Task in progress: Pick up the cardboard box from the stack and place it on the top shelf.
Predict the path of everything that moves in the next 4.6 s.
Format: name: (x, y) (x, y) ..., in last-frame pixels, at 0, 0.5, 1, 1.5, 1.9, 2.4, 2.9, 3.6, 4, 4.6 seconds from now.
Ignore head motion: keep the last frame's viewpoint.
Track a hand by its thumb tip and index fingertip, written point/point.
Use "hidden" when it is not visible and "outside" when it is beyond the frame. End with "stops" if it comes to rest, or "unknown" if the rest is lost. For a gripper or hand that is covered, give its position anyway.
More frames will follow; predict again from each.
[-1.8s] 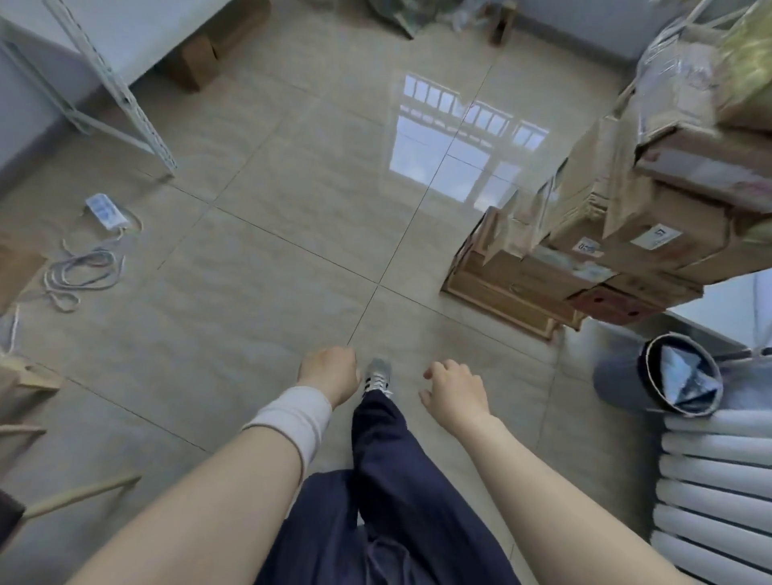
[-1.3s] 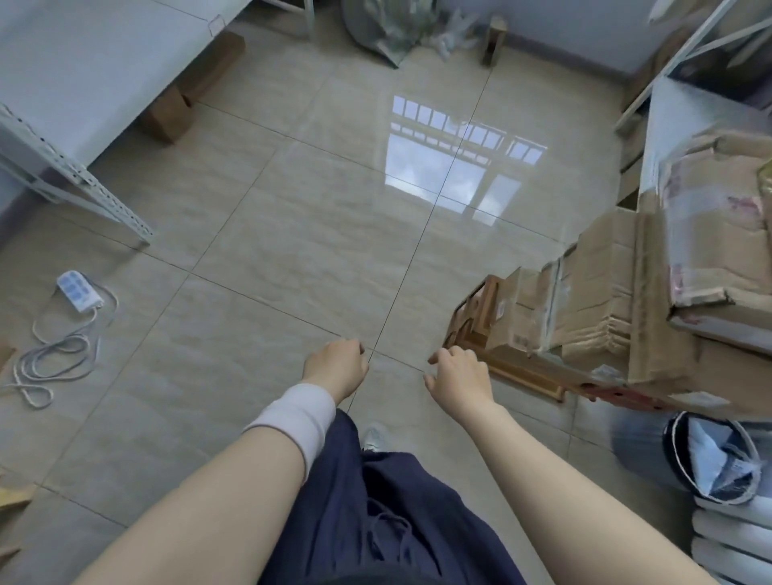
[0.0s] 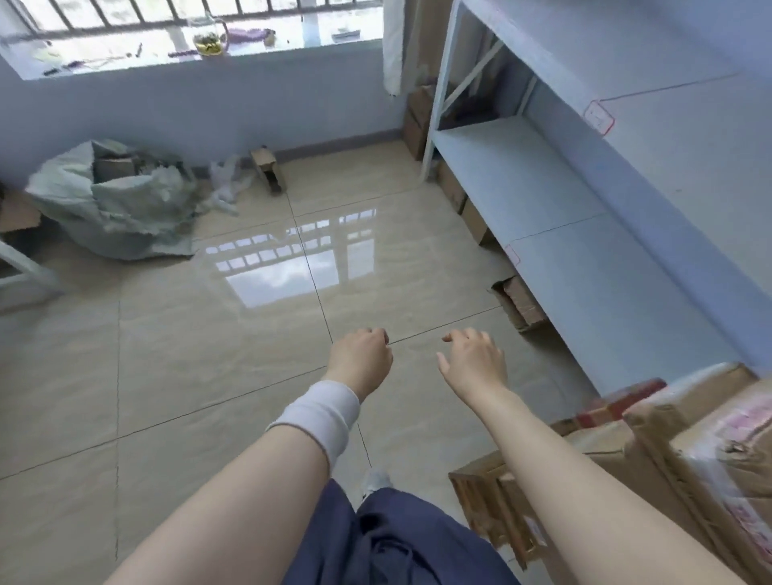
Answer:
small cardboard box with yellow tape: outside outside outside outside outside outside outside outside (241, 425) (201, 348)
left hand: (384, 342)/(382, 336) (475, 215)/(477, 216) (626, 207)/(634, 212) outside outside outside outside outside (319, 397)/(305, 448) (203, 360)/(206, 365)
right hand: (439, 348)/(447, 332) (519, 245)/(534, 238) (644, 227)/(669, 231) outside outside outside outside (693, 553)/outside (232, 312)/(215, 354) (212, 290)/(196, 304)

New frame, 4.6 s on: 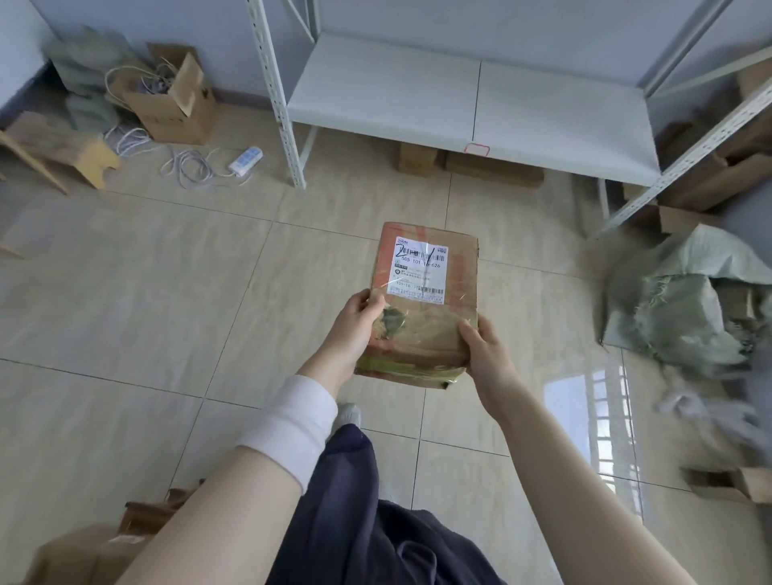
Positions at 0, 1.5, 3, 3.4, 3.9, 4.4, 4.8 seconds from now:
small cardboard box with yellow tape: (422, 302) outside hidden hidden outside outside outside
left hand: (382, 291)/(388, 295) outside unknown
right hand: (459, 322)/(457, 306) outside unknown

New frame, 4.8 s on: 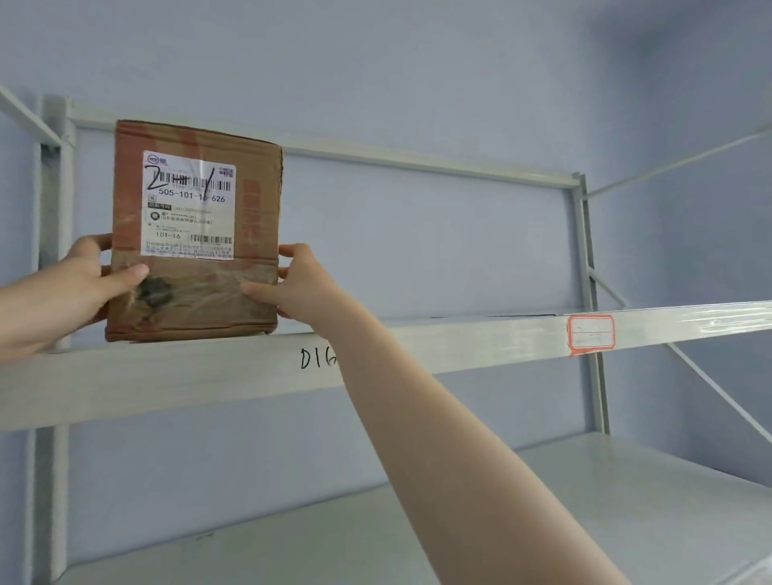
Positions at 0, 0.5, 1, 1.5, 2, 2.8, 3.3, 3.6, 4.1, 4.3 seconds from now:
small cardboard box with yellow tape: (195, 233) (203, 240) (194, 256) (194, 262) (193, 262) (188, 261) (188, 261) (188, 261) (188, 261) hidden
left hand: (146, 269)/(129, 236) (161, 292)/(151, 293) (156, 302)/(139, 301) (160, 304)/(149, 298) (160, 305)/(159, 290) (163, 285)/(139, 273) (180, 280)/(153, 268) (151, 329)/(146, 315) outside outside
right hand: (238, 287)/(282, 254) (228, 305)/(246, 293) (215, 308)/(241, 299) (214, 312)/(241, 304) (214, 312)/(240, 308) (217, 300)/(255, 288) (248, 294)/(281, 278) (227, 352)/(246, 313) outside outside

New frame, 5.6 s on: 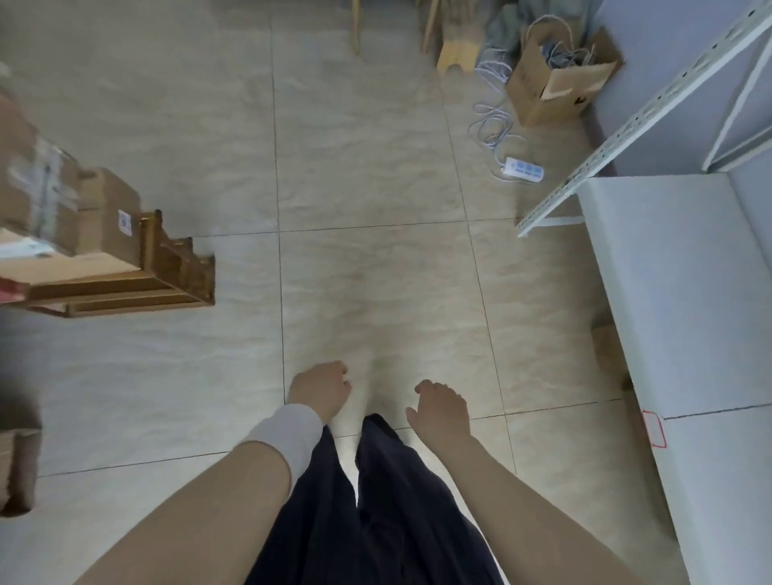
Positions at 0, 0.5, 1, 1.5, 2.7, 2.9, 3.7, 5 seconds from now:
large flat cardboard box with white and red tape: hidden outside outside outside outside outside (178, 230) outside
left hand: (344, 375)/(345, 363) (112, 418)/(123, 400) outside outside outside outside (95, 130)/(143, 121) outside
right hand: (414, 400)/(420, 386) (203, 405)/(216, 380) outside outside outside outside (197, 304)/(253, 313) unknown

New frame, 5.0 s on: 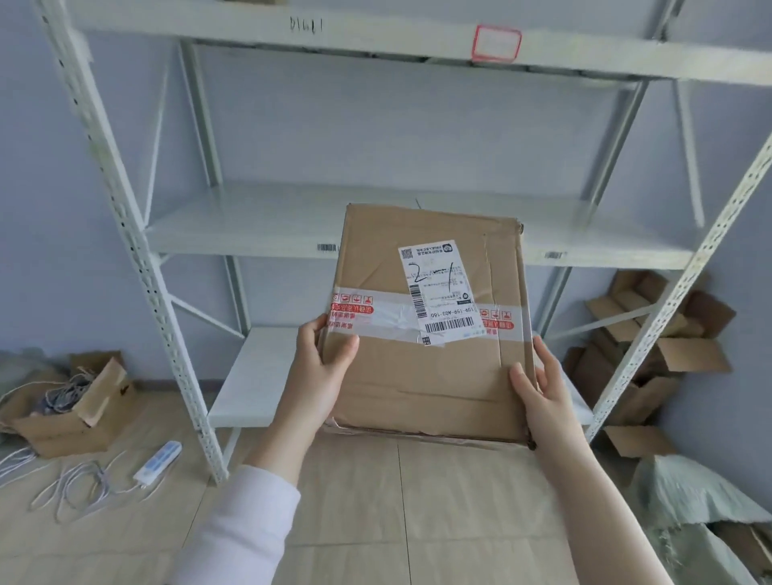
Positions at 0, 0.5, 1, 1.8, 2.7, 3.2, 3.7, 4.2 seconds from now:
large flat cardboard box with white and red tape: (431, 323) (423, 89) outside outside outside outside stops
left hand: (355, 331)/(332, 310) (344, 92)/(325, 72) outside outside (347, 2)/outside (351, 10)/outside (352, 14)/outside outside
right hand: (512, 363)/(529, 333) (502, 126)/(526, 99) outside outside (415, 13)/(431, 7) (412, 20)/(432, 14) (412, 24)/(431, 23) (424, 20)/(445, 8)

